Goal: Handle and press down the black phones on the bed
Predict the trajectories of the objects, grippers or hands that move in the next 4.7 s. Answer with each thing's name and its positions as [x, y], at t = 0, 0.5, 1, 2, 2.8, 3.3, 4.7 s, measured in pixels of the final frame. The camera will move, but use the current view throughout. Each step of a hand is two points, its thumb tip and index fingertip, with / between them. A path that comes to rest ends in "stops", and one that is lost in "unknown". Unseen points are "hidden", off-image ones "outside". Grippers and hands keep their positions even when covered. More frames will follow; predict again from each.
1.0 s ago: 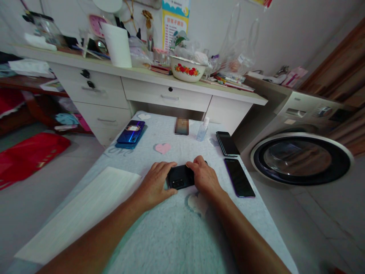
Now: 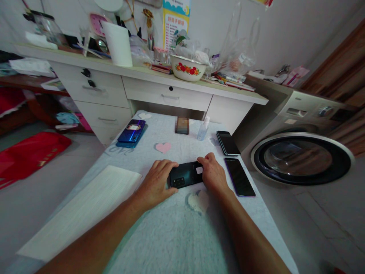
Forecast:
left hand: [174, 187]/[180, 168] [175, 187]/[181, 168] [174, 186]/[180, 168] [175, 185]/[183, 168] [176, 183]/[183, 167] [175, 178]/[173, 177] [176, 172]/[174, 173]
right hand: [204, 165]/[197, 162] [193, 168]/[185, 164] [209, 163]/[202, 159] [200, 168]/[191, 163] [202, 171]/[193, 165] [198, 173]/[190, 168] [182, 177]/[172, 169]

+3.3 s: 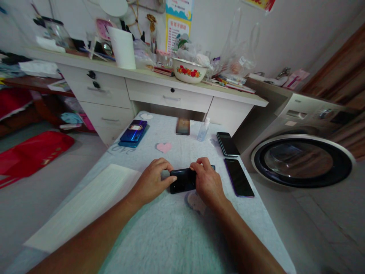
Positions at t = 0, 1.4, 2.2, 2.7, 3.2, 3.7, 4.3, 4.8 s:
dark teal-black phone with white sticker: [190, 179] [194, 171] stops
right hand: [198, 172]/[190, 167] [181, 176]/[172, 168] [196, 171]/[189, 165] [183, 177]/[174, 168] [194, 173]/[185, 164] [199, 171]/[194, 162] [185, 177]/[178, 168] [191, 175]/[183, 165]

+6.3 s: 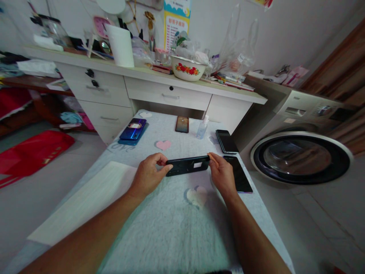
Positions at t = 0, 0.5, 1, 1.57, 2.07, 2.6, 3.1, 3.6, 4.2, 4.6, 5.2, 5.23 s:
right hand: [211, 160]/[207, 153] [210, 160]/[204, 155] [209, 158]/[206, 153] [206, 161]/[201, 158] [208, 160]/[205, 156] [206, 164]/[202, 166] [209, 158]/[205, 156] unknown

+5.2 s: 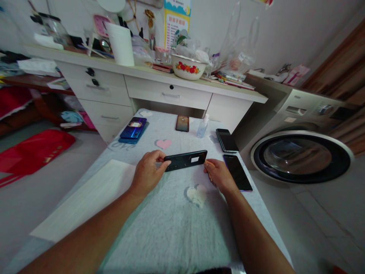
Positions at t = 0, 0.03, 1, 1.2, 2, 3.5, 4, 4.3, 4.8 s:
left hand: [167, 162]/[166, 161] [167, 162]/[166, 161] [168, 162]/[166, 161] [168, 162]/[166, 161] [169, 162]/[167, 162] [172, 164]/[171, 165] [171, 165]/[171, 165] [173, 166]/[173, 165] [174, 167]/[174, 165]
right hand: [205, 162]/[204, 170] [205, 162]/[204, 170] [205, 160]/[203, 163] [204, 162]/[204, 170] [208, 156]/[205, 154] [213, 158]/[208, 150] [206, 160]/[202, 151] [198, 163]/[193, 154] [188, 170]/[182, 158]

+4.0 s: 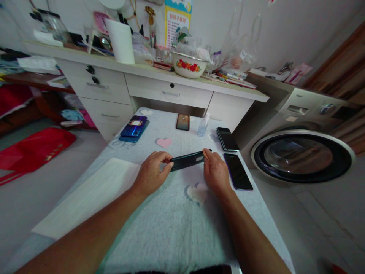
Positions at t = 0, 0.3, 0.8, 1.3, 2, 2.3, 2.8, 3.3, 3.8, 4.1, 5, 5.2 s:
right hand: [207, 159]/[203, 150] [199, 162]/[194, 152] [189, 168]/[183, 157] [185, 172]/[176, 162] [187, 171]/[176, 160] [191, 167]/[184, 157] [185, 173]/[176, 160] [187, 170]/[177, 162] [184, 173]/[173, 162] [187, 170]/[176, 161] [207, 158]/[200, 148] [210, 156]/[204, 147]

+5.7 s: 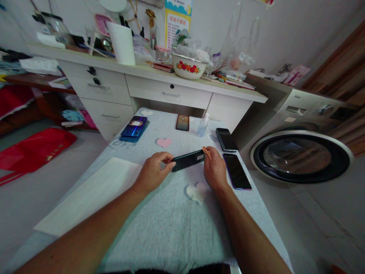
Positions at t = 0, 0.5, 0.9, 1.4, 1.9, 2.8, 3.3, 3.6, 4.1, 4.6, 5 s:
dark teal-black phone with white sticker: [190, 159] [189, 159] [188, 159] [186, 160] [185, 161] [187, 162] [187, 164] [187, 168] stops
left hand: [173, 164]/[173, 163] [173, 162]/[173, 162] [174, 162]/[173, 164] [172, 162]/[170, 164] [170, 163]/[168, 167] [181, 179]/[174, 162] [178, 179]/[176, 163] [176, 182]/[177, 165] stops
right hand: [208, 156]/[205, 148] [203, 156]/[199, 147] [194, 162]/[188, 153] [193, 162]/[187, 154] [196, 161]/[191, 155] [188, 170]/[182, 165] [194, 166]/[187, 162] [203, 162]/[199, 161] [189, 172]/[183, 168] [196, 169]/[189, 165] [202, 163]/[198, 163]

